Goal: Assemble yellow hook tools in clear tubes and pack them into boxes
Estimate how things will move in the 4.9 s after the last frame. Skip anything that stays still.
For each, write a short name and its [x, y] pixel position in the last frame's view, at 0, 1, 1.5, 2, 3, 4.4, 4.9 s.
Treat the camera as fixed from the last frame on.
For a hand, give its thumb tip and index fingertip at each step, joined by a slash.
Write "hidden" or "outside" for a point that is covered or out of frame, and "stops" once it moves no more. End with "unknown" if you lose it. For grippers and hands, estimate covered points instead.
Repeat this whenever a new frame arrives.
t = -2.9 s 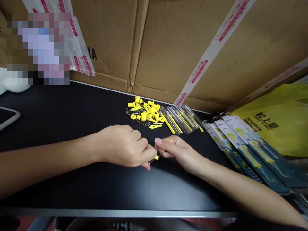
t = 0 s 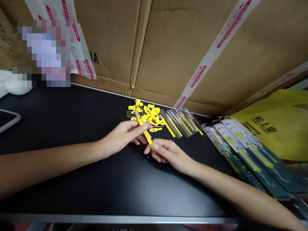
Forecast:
yellow rod with spring and collar: [146, 133] [133, 139] [137, 140] [135, 147] [136, 145] [136, 131] [140, 137]
metal wire hook: [147, 157] [117, 161] [120, 156] [116, 158] [117, 157] [109, 164] [107, 169]
flat yellow tab with threaded stem: hidden hidden hidden hidden [160, 122] [155, 132] [158, 132]
left hand: [149, 127]/[153, 129] [147, 124]/[151, 135] [148, 130]/[149, 138] [151, 140]/[149, 147] [151, 136]/[150, 145] [144, 131]/[140, 137] [146, 139]/[150, 132]
right hand: [153, 144]/[146, 155] [151, 148]/[143, 148] [162, 128]/[158, 129] [155, 126]/[155, 124] [157, 122]/[158, 123] [158, 134]/[157, 136] [158, 137]/[160, 135]

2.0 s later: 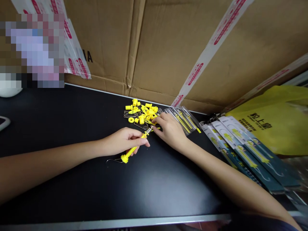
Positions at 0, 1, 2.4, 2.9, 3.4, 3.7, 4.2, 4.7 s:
yellow rod with spring and collar: [134, 148] [135, 146] [134, 132] [138, 138] [137, 139] [136, 140] [133, 141] [134, 143]
metal wire hook: [114, 160] [115, 159] [106, 168] [105, 172] [105, 172] [104, 173] [103, 174] [99, 179]
flat yellow tab with threaded stem: hidden [158, 121] [154, 133] [156, 133] [158, 136] [158, 137] [157, 141] [155, 142]
left hand: [149, 141]/[148, 147] [149, 137]/[149, 145] [142, 132]/[138, 138] [144, 140]/[149, 133] [144, 140]/[148, 133] [144, 141]/[146, 135] [143, 141]/[144, 137] [148, 142]/[142, 144]
right hand: [154, 125]/[153, 124] [156, 122]/[156, 122] [156, 135]/[156, 137] [156, 137]/[158, 136] [156, 139]/[157, 137] [156, 140]/[157, 138] [157, 142]/[152, 140] [152, 144]/[152, 142]

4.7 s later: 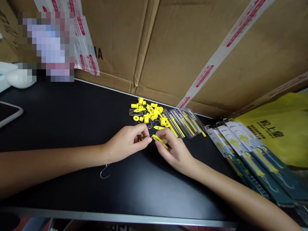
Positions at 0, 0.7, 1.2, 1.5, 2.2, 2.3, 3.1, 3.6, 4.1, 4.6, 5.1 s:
yellow rod with spring and collar: [138, 141] [131, 163] [128, 162] [128, 158] [131, 149] [130, 148] [127, 147] [128, 150] [132, 148] stops
metal wire hook: [103, 173] [108, 183] [103, 182] [105, 178] [104, 164] [103, 159] [100, 158] [103, 169] [108, 168] stops
flat yellow tab with threaded stem: [160, 141] [157, 143] [159, 146] [157, 143] [158, 137] [159, 137] [161, 133] [155, 132] [154, 125] stops
clear plastic tube: [172, 123] [172, 123] [172, 123] [172, 123] [172, 123] [172, 123] [172, 123] [172, 123] [172, 123] [172, 122] [180, 119]
left hand: [152, 140]/[146, 142] [151, 140]/[143, 144] [150, 143]/[144, 145] [151, 140]/[145, 142] [151, 134]/[147, 139] [151, 135]/[147, 141] [152, 132]/[146, 144] [152, 136]/[151, 142] [151, 134]/[152, 136] stops
right hand: [157, 143]/[156, 141] [155, 145]/[155, 146] [157, 147]/[156, 149] [153, 145]/[154, 145] [155, 139]/[160, 142] [154, 140]/[161, 142] [158, 136]/[163, 137] [160, 132]/[158, 128] [180, 115]/[179, 115] [173, 125]/[180, 128] [179, 120]/[184, 125]

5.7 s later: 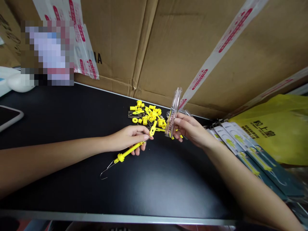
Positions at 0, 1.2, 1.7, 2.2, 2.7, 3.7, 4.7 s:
yellow rod with spring and collar: [131, 150] [129, 150] [130, 146] [131, 152] [137, 147] [166, 129] [166, 135]
metal wire hook: [106, 170] [101, 161] [101, 161] [103, 164] [113, 159] hidden hidden
flat yellow tab with threaded stem: [153, 128] [159, 137] [159, 134] [160, 136] [170, 134] [210, 113] [202, 106]
clear plastic tube: [174, 112] [175, 120] [172, 128] [173, 129] [183, 130] [226, 108] [200, 108]
left hand: [150, 136]/[151, 140] [152, 142]/[152, 144] [140, 140]/[145, 131] [141, 145]/[149, 131] [149, 146]/[155, 124] [154, 136]/[154, 138] [156, 146]/[154, 150]
right hand: [172, 120]/[171, 124] [166, 127]/[168, 127] [160, 134]/[161, 131] [160, 136]/[162, 132] [164, 137]/[163, 134] [180, 123]/[182, 118] [169, 130]/[171, 127]

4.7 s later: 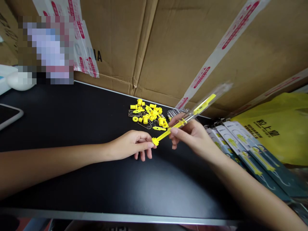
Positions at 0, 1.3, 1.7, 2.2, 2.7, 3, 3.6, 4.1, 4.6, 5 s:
yellow rod with spring and collar: [167, 133] [169, 134] [169, 134] [169, 133] [171, 134] [171, 135] [167, 139] [162, 135] [158, 147] [157, 160]
metal wire hook: hidden hidden hidden [147, 144] [151, 145] [150, 146] [146, 149] [139, 140] hidden hidden
flat yellow tab with threaded stem: [204, 104] [214, 113] [215, 111] [212, 111] [213, 109] [217, 110] [214, 118] [204, 127] [206, 147] [213, 170]
clear plastic tube: [202, 106] [191, 124] [190, 123] [188, 124] [190, 124] [191, 125] [188, 130] [179, 131] [178, 146] [178, 164]
left hand: [156, 145]/[155, 149] [155, 144]/[154, 149] [155, 145]/[154, 149] [153, 145]/[155, 148] [155, 142]/[150, 150] [156, 142]/[151, 150] [155, 144]/[148, 150] [157, 145]/[146, 144] [146, 141]/[146, 142] [149, 171]/[146, 162]
right hand: [169, 129]/[172, 125] [165, 139]/[169, 126] [167, 134]/[169, 129] [165, 137]/[167, 128] [169, 133]/[172, 128] [169, 135]/[173, 131] [163, 139]/[169, 134] [159, 135]/[163, 133] [156, 148]/[160, 146] [153, 171]/[159, 160]

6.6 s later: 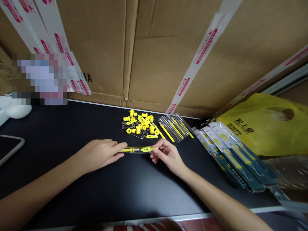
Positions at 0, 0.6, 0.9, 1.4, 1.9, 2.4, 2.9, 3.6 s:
left hand: [122, 154]/[122, 149] [125, 159]/[127, 153] [123, 155]/[126, 148] [122, 154]/[126, 148] [123, 155]/[126, 149] [123, 156]/[127, 150] [125, 158]/[128, 152] [125, 158]/[128, 150]
right hand: [153, 150]/[156, 151] [153, 150]/[154, 150] [153, 140]/[149, 138] [150, 137]/[149, 137] [158, 151]/[157, 150] [157, 152]/[156, 152] [154, 155]/[154, 155] [156, 151]/[156, 149]

